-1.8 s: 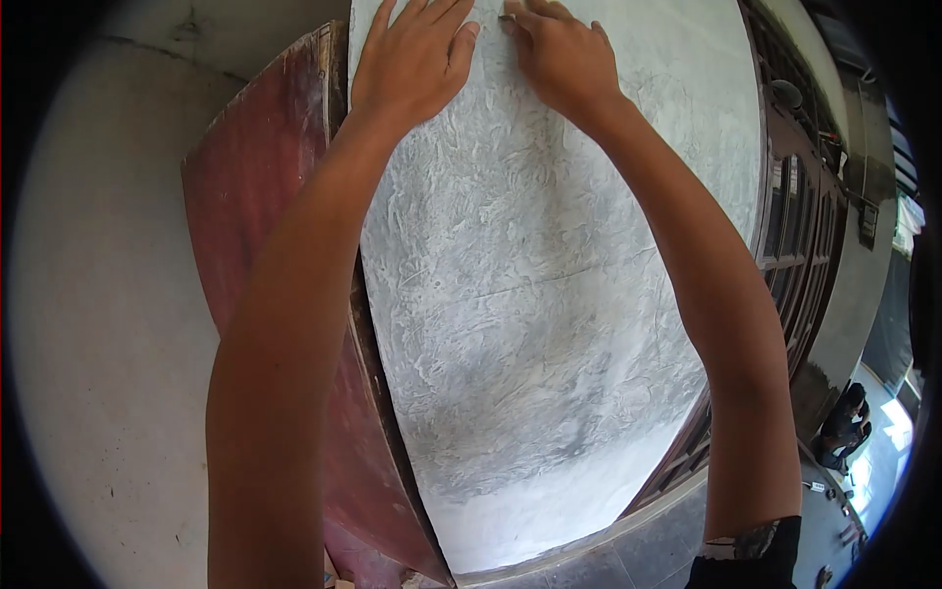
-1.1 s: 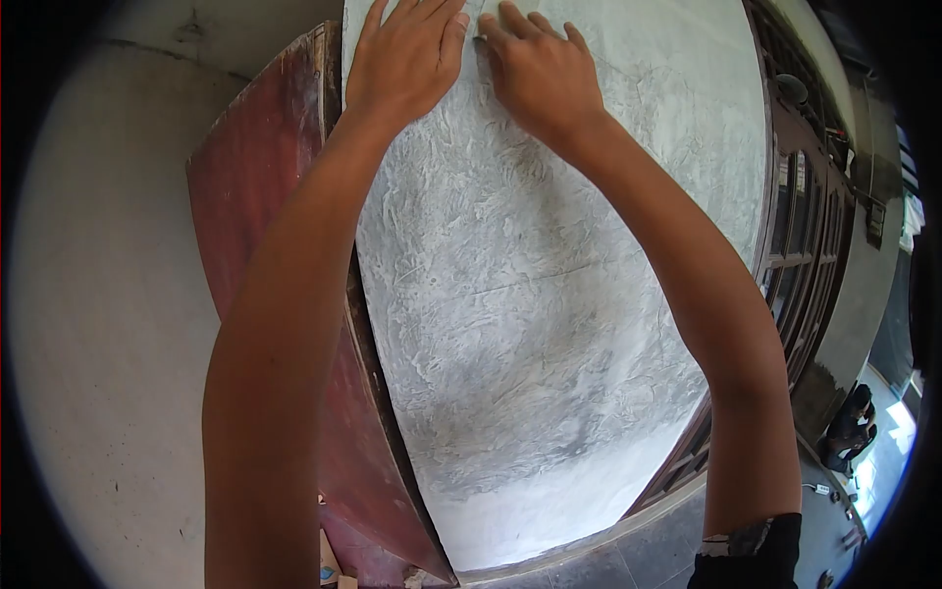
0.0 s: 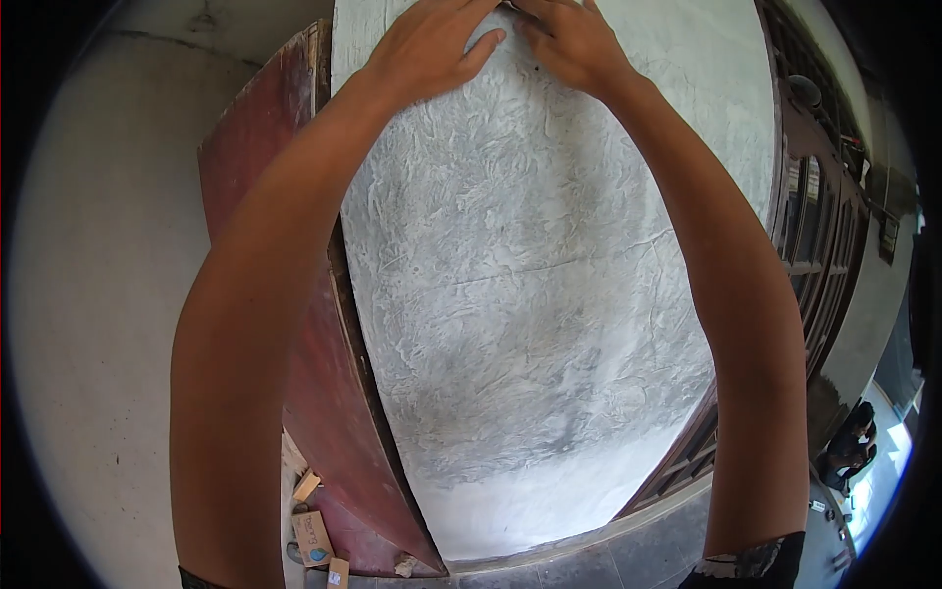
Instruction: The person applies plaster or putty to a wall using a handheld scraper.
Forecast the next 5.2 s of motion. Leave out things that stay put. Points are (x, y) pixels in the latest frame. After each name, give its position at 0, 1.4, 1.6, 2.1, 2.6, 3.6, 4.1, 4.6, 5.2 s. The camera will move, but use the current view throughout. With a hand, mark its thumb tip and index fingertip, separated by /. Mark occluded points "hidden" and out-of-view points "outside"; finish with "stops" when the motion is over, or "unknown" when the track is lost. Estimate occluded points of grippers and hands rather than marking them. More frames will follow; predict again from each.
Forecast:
small dark gray piece of sandpaper: (508, 4) (541, 45) (543, 55) (548, 80) (545, 28) (550, 42) (552, 49) stops
left hand: (486, 29)/outside (546, 46)/(519, 16) (510, 2)/outside (543, 69)/(546, 33) (536, 44)/(537, 11) (552, 75)/(546, 45) (550, 58)/(542, 27) outside (548, 62)/(545, 31)
right hand: (528, 14)/outside (579, 40)/(567, 5) (577, 40)/(567, 5) (572, 41)/(567, 3) (577, 44)/(570, 6) (579, 45)/(572, 9) (577, 46)/(569, 9) (579, 48)/(569, 11) (579, 54)/(570, 15)

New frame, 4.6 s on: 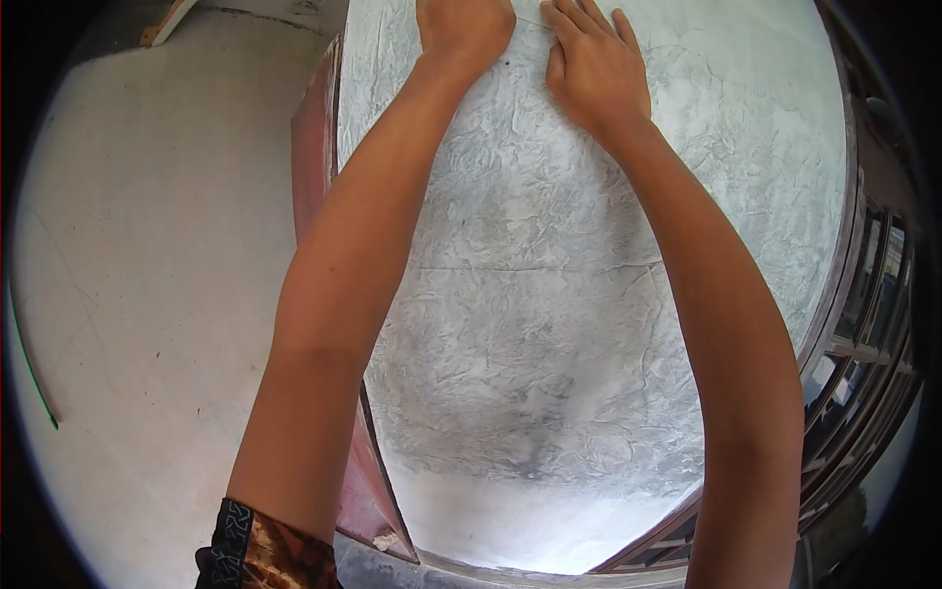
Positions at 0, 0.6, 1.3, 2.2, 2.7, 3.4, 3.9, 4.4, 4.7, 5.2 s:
small dark gray piece of sandpaper: (527, 47) (528, 49) (524, 77) (516, 20) outside (521, 17) (528, 36) (526, 63) (525, 69) (527, 21)
left hand: outside (522, 59)/(520, 28) (520, 73)/(518, 42) (503, 1)/outside (504, 14)/(501, 2) outside (523, 57)/(521, 27) (519, 74)/(530, 40) (519, 71)/(528, 38) (520, 32)/(526, 0)

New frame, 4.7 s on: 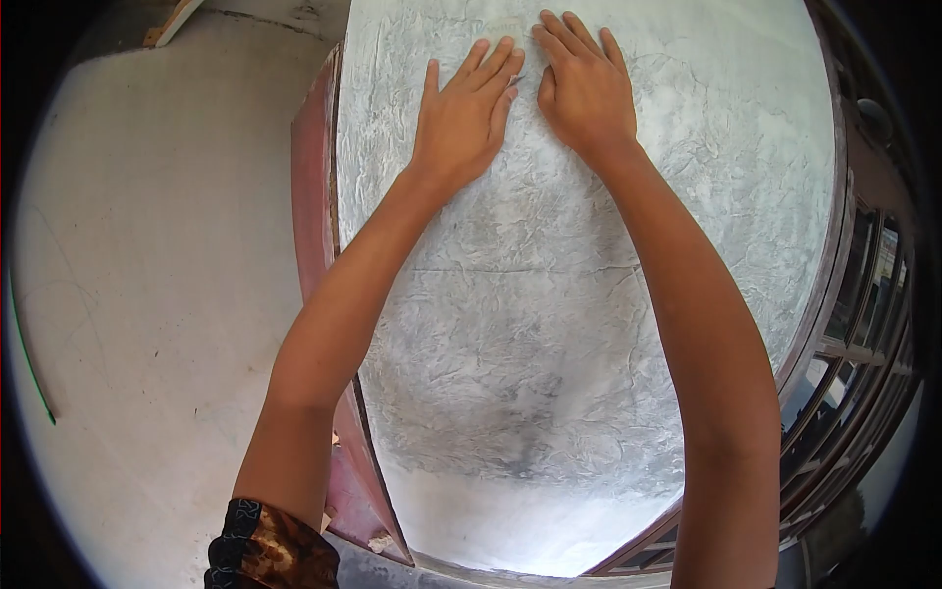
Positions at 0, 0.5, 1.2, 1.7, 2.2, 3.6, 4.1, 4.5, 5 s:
small dark gray piece of sandpaper: (515, 80) (517, 33) (520, 97) hidden hidden (498, 8) (505, 5) (510, 2) (509, 85)
left hand: (509, 82)/(518, 49) (511, 44)/(517, 13) (512, 102)/(521, 72) (495, 7)/outside (501, 14)/outside (491, 19)/outside outside (495, 7)/outside (494, 82)/(516, 52)

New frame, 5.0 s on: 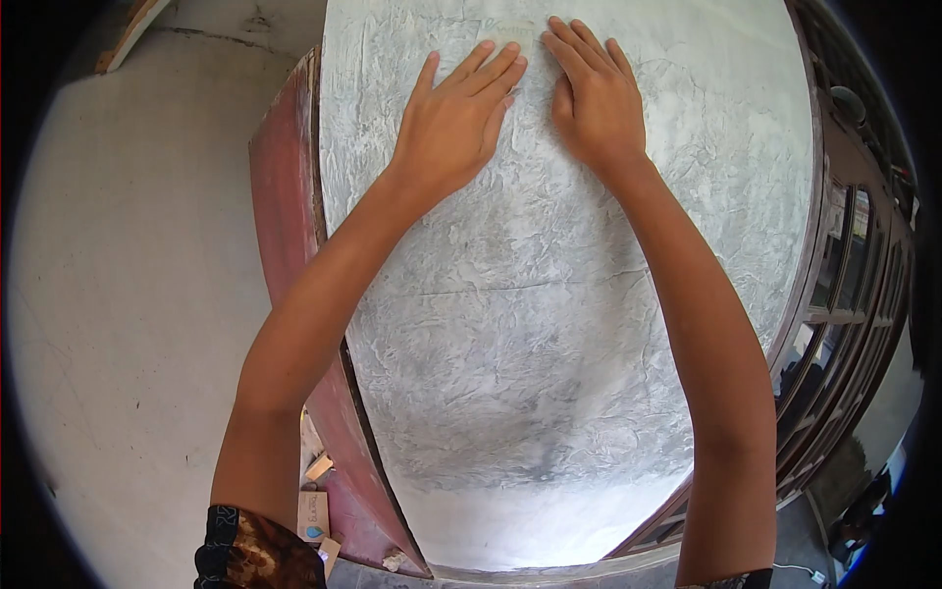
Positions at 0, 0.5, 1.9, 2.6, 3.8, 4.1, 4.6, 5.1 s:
small dark gray piece of sandpaper: (514, 91) (514, 39) hidden (515, 66) (518, 78) (514, 38) (515, 73) (509, 44)
left hand: (499, 88)/(521, 55) (502, 57)/(517, 26) (502, 94)/(511, 62) (502, 78)/(508, 50) (511, 82)/(515, 50) (507, 48)/(509, 22) (505, 76)/(502, 51) (492, 1)/outside

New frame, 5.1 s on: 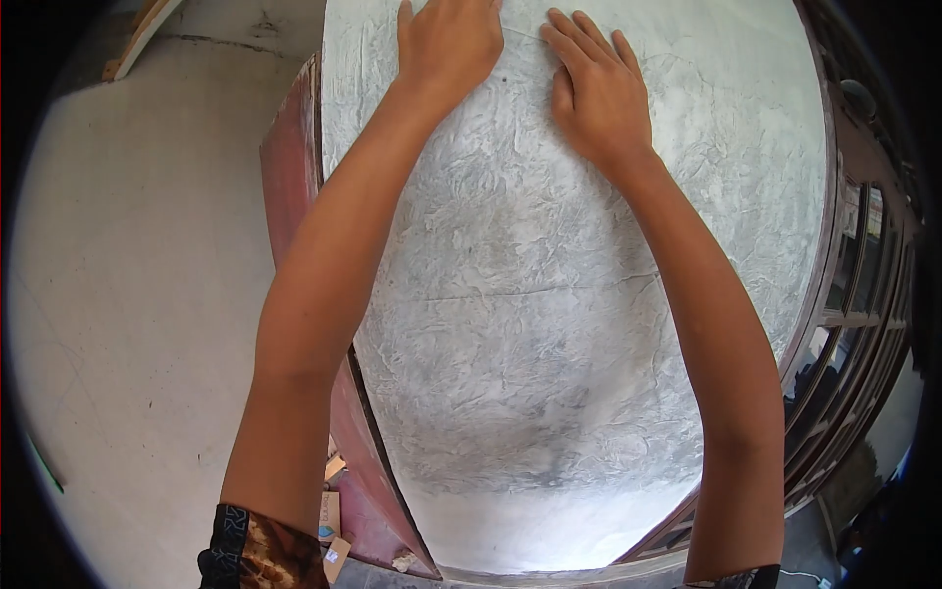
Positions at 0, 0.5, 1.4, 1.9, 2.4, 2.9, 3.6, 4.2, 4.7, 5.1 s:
small dark gray piece of sandpaper: (508, 43) (501, 15) (523, 87) (514, 16) (514, 29) (511, 98) (530, 39) (518, 25) hidden hidden
left hand: outside (491, 23)/(482, 3) (512, 82)/(521, 48) (503, 26)/outside (498, 41)/(519, 15) (499, 93)/(519, 58) (519, 55)/(524, 32) (506, 39)/(509, 11) (501, 7)/outside (494, 1)/outside

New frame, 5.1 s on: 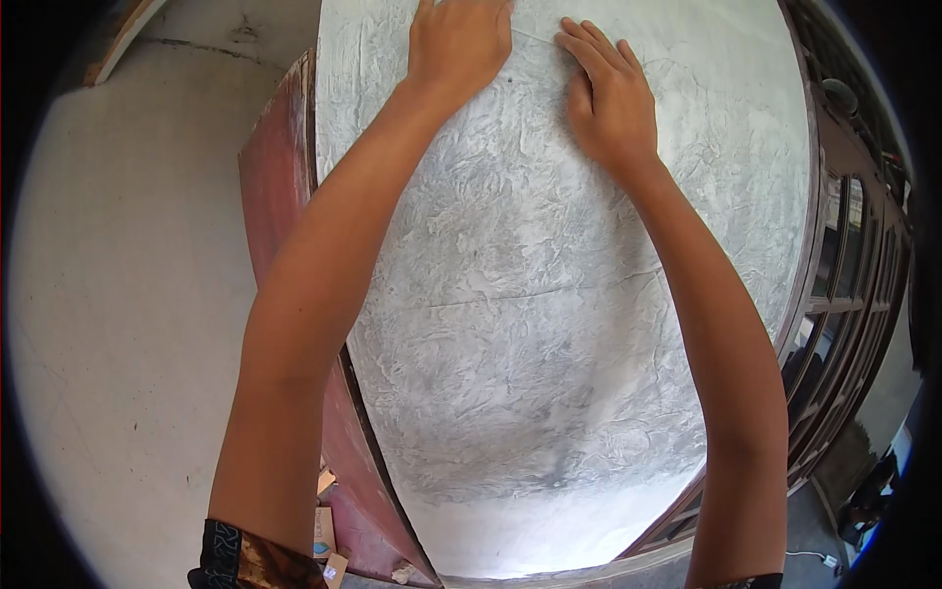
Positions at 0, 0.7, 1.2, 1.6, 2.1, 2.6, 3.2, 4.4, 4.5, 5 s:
small dark gray piece of sandpaper: hidden hidden (511, 9) (519, 18) (520, 82) (520, 2) (525, 54) (520, 66) (518, 19) hidden
left hand: (499, 1)/outside outside (502, 26)/(507, 6) (509, 28)/(499, 12) (507, 88)/(517, 57) (508, 12)/outside (510, 58)/(511, 31) (515, 61)/(524, 33) (509, 38)/(517, 12) outside

